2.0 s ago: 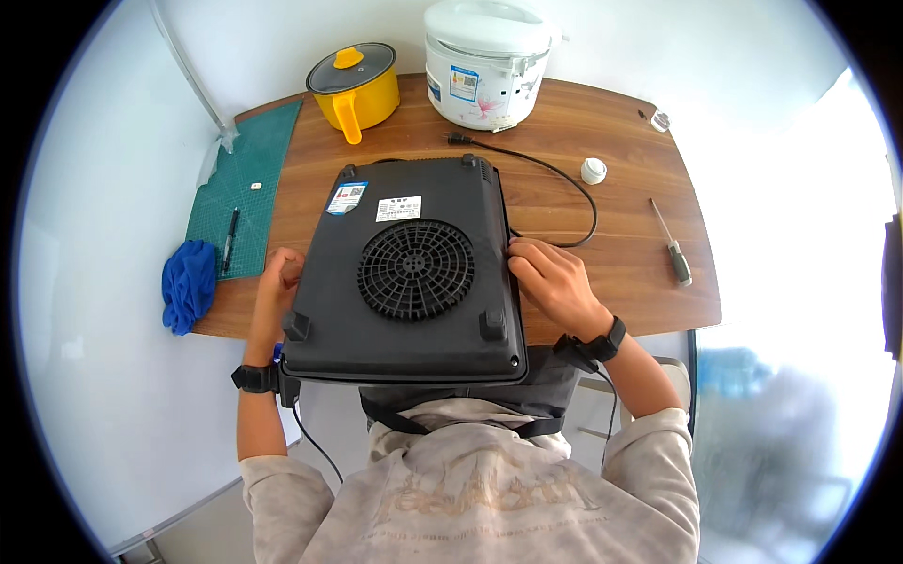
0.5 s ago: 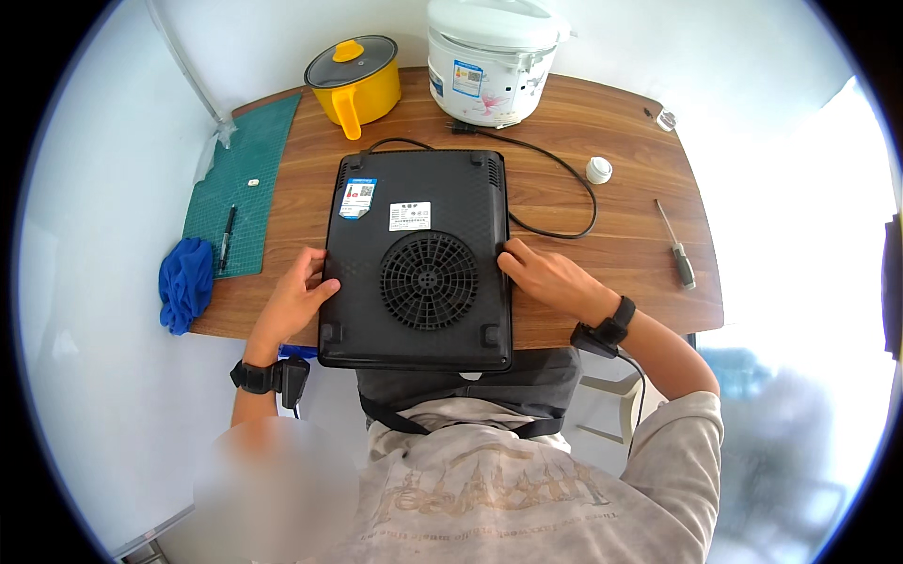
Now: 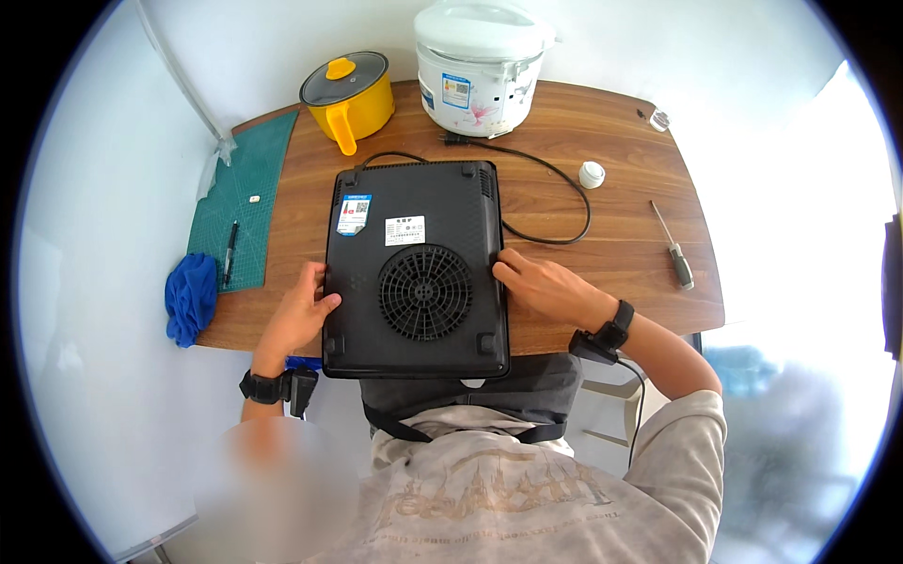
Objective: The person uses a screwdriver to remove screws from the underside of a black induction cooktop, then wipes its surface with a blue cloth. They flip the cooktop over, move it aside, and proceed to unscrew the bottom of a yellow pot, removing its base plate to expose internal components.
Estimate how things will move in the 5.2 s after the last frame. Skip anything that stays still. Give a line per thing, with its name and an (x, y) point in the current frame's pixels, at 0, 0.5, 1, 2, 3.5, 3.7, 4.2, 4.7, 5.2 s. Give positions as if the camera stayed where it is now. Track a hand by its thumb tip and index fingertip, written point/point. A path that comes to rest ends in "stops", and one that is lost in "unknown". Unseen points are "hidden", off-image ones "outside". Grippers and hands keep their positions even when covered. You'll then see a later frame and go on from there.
black power cord with plug: (584, 233) (584, 233) (584, 233) (571, 238) (577, 177) (578, 174) (568, 203) (496, 333) (442, 361)
left hand: (335, 297)/(328, 271) (334, 299)/(328, 270) (332, 297)/(325, 273) (493, 190)/(478, 168) (485, 191)/(470, 171) (484, 193)/(471, 173) (464, 192)/(459, 176) (392, 253)/(400, 265) (392, 287)/(401, 301)
right hand: (517, 285)/(507, 273) (515, 290)/(505, 274) (516, 296)/(502, 275) (538, 247)/(542, 239) (541, 177)/(546, 177) (536, 172)/(544, 174) (530, 195)/(534, 192) (444, 309)/(441, 261) (464, 309)/(465, 280)

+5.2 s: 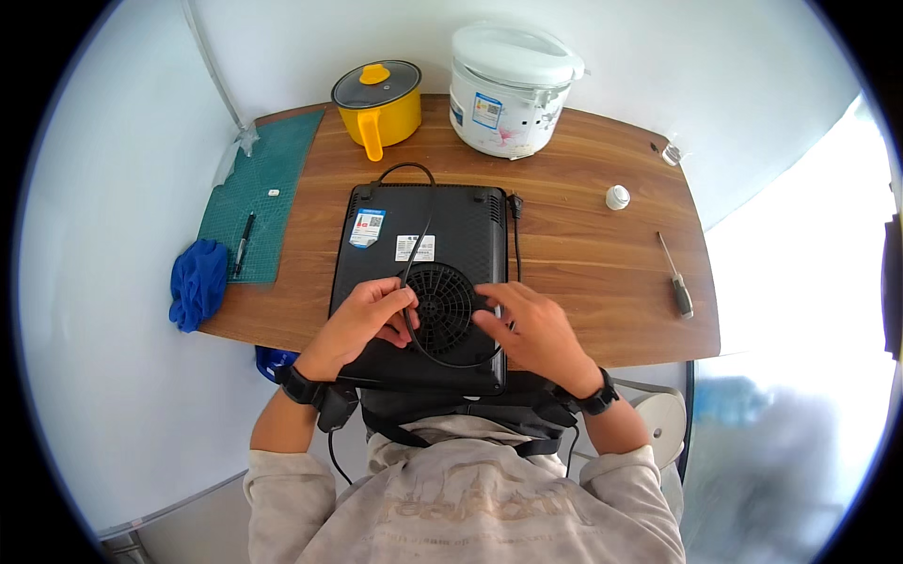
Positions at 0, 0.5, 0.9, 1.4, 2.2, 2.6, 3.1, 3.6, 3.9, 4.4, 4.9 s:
black power cord with plug: (459, 367) (425, 376) stops
gray-handled screwdriver: (677, 282) (677, 282) (677, 282) (677, 282) (677, 282) (681, 287) (666, 328) (571, 391) (569, 387) (561, 388) (529, 385)
left hand: (411, 293)/(417, 307) (363, 308)/(355, 286) (363, 312)/(332, 284) (360, 311)/(334, 284) (352, 306)/(329, 283) (345, 300)/(328, 280) (347, 281)/(334, 258) (349, 282)/(337, 258) unknown
right hand: (480, 320)/(482, 293) (503, 309)/(517, 300) (499, 313)/(516, 302) (500, 318)/(511, 302) (689, 290)/(703, 280) (680, 301)/(691, 286) (670, 350)/(675, 327) (596, 400)/(595, 381) (594, 394)/(592, 377) (583, 396)/(581, 378) (539, 375)/(557, 360)

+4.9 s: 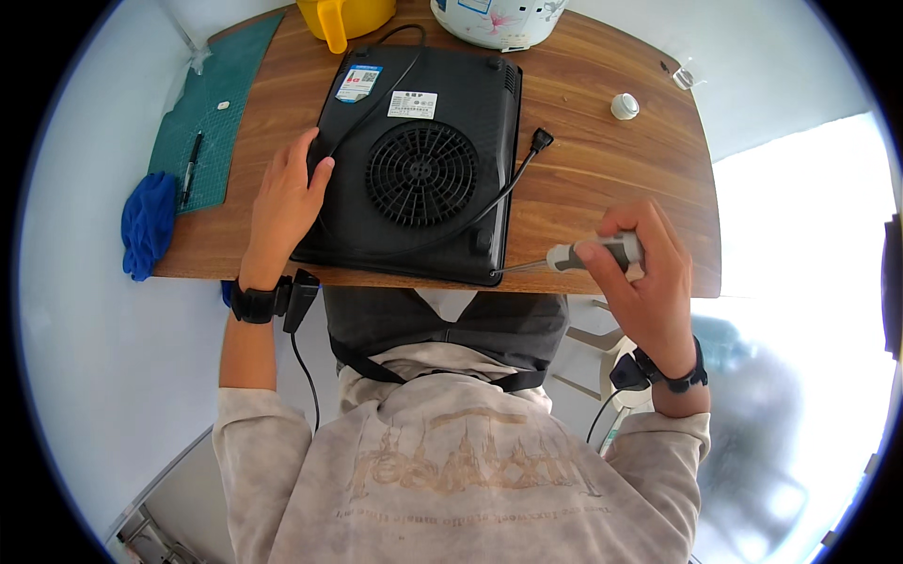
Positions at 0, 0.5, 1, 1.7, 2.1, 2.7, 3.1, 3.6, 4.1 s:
gray-handled screwdriver: (571, 257) (556, 231) (508, 240) (531, 270) (552, 259) (712, 203) (655, 207) (570, 236) (572, 229)
left hand: (327, 161)/(313, 131) (350, 163)/(337, 118) (460, 230)/(487, 179) (510, 284)/(520, 250) (521, 288)/(538, 239) (392, 209)/(405, 190) (290, 146)/(288, 147) (326, 163)/(314, 144) (307, 153)/(302, 146)
right hand: (578, 249)/(600, 231) (555, 226)/(567, 160) (515, 250)/(506, 227) (550, 276)/(539, 247) (546, 278)/(553, 228) (656, 231)/(677, 184) (619, 155)/(602, 149) (516, 188)/(511, 196) (518, 189)/(515, 196)

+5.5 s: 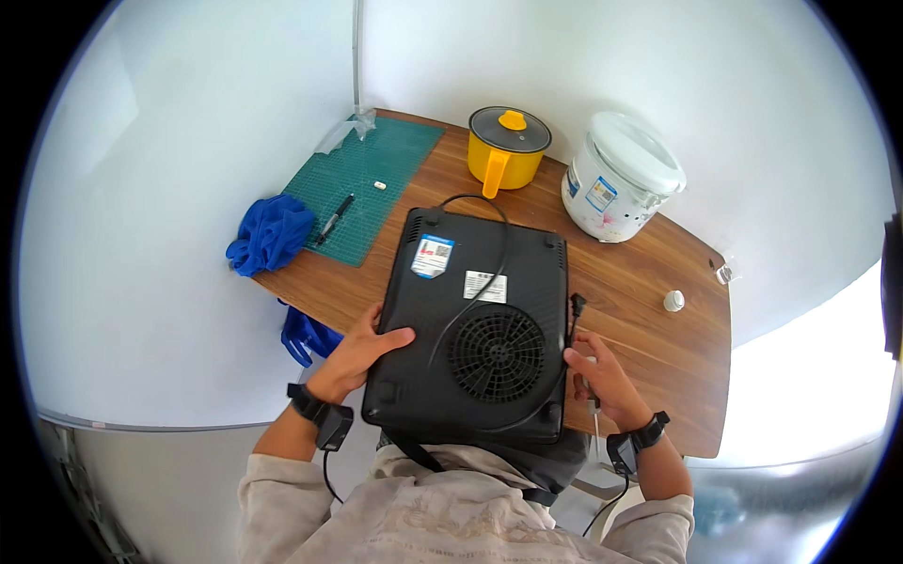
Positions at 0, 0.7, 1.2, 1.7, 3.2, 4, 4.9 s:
black induction cooktop: (476, 319) (345, 194) (360, 170) (361, 171) (374, 168) (386, 158) (386, 158)
gray-handled screwdriver: (593, 395) (459, 246) (452, 217) (444, 208) (448, 231) (638, 369) (651, 417)
yellow electric pot: (505, 154) (505, 154) (505, 154) (505, 154) (505, 154) (516, 157) (525, 168)
left hand: (412, 330)/(405, 306) (269, 186)/(293, 191) (298, 157)/(309, 162) (295, 165)/(306, 172) (310, 165)/(306, 147) (489, 163)/(478, 163) (491, 162)/(491, 165)
right hand: (568, 351)/(569, 342) (427, 200)/(428, 198) (429, 174)/(431, 172) (426, 169)/(431, 167) (422, 200)/(429, 195) (640, 342)/(644, 321) (654, 400)/(658, 382)

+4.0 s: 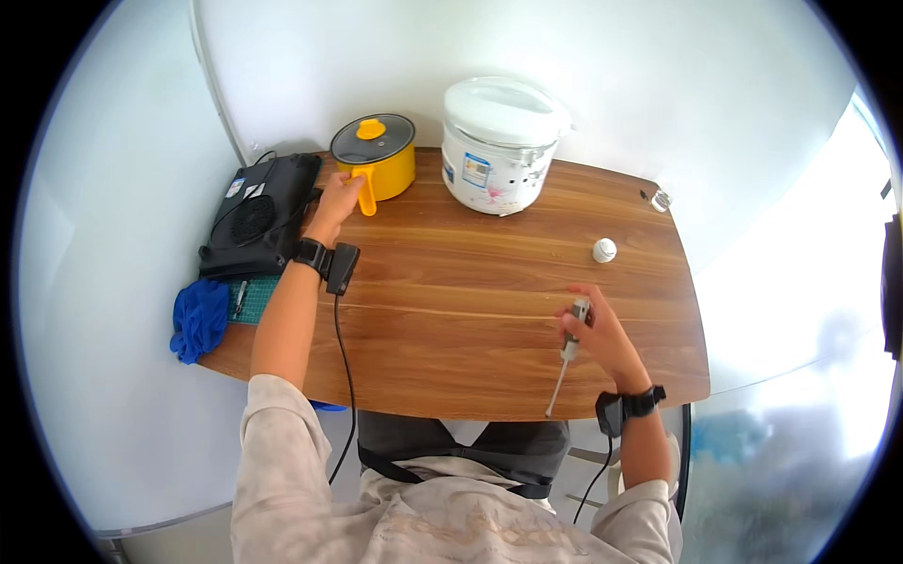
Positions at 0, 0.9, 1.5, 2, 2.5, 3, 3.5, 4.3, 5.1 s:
gray-handled screwdriver: (570, 347) (601, 393) (596, 310) (497, 309) (488, 309) (587, 263) (638, 315) (615, 320) (613, 321)
yellow electric pot: (377, 164) (383, 174) (441, 314) (464, 336) (460, 332) stops
glass lid with yellow knob: (372, 137) (372, 137) (442, 293) (468, 331) (462, 326) (517, 274) (606, 321) (588, 330) (586, 330)
left hand: (357, 179)/(351, 181) (355, 179)/(358, 180) (379, 338)/(381, 311) (414, 371)/(415, 346) (410, 369)/(410, 346) (407, 371)/(407, 350) (397, 371)/(382, 326) (435, 400)/(444, 386) (433, 399)/(438, 388)
right hand: (562, 317)/(565, 292) (600, 374)/(601, 351) (567, 308)/(565, 299) (465, 325)/(497, 309) (466, 316)/(502, 319) (543, 259)/(565, 276) (617, 309)/(632, 318) (597, 320)/(609, 322) (595, 321)/(608, 324)

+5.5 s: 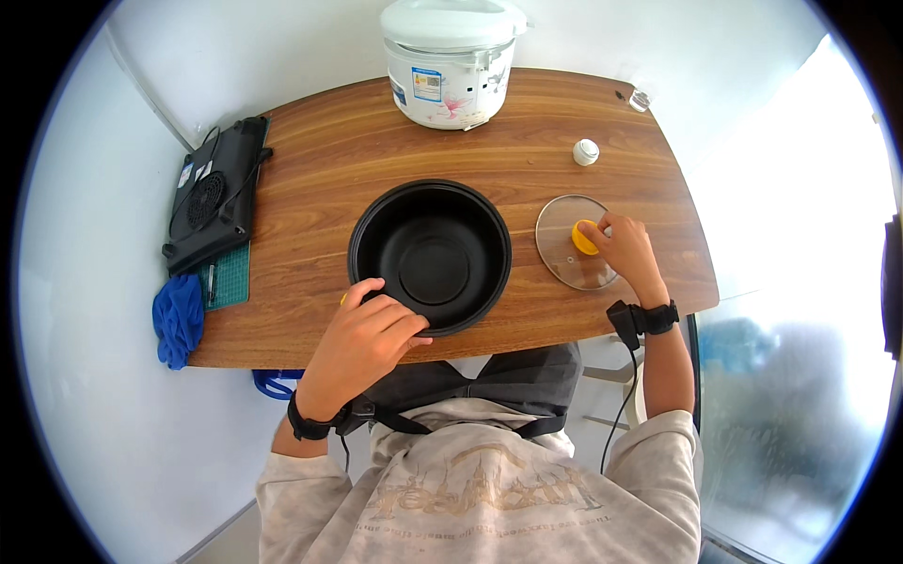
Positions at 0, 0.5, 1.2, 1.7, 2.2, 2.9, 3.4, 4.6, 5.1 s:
gray-handled screwdriver: (608, 231) (588, 253) (546, 260) (521, 227) (512, 212) (506, 209) (568, 195) (463, 185) (466, 186)
yellow electric pot: (430, 258) (421, 232) (426, 257) (438, 260) (439, 255) (441, 258) (427, 259) stops
left hand: (423, 339)/(419, 325) (366, 284)/(353, 270) (328, 262)/(355, 250) (369, 275)/(392, 288) (374, 281)/(382, 310) (379, 286)/(386, 304) (375, 239)/(371, 221) (440, 222)/(440, 213) (444, 226)/(450, 211)
right hand: (584, 226)/(602, 235) (563, 250)/(570, 240) (497, 267)/(507, 216) (475, 232)/(495, 215) (466, 217)/(484, 205) (460, 217)/(480, 201) (560, 192)/(544, 142) (445, 174)/(436, 155) (451, 171)/(440, 147)

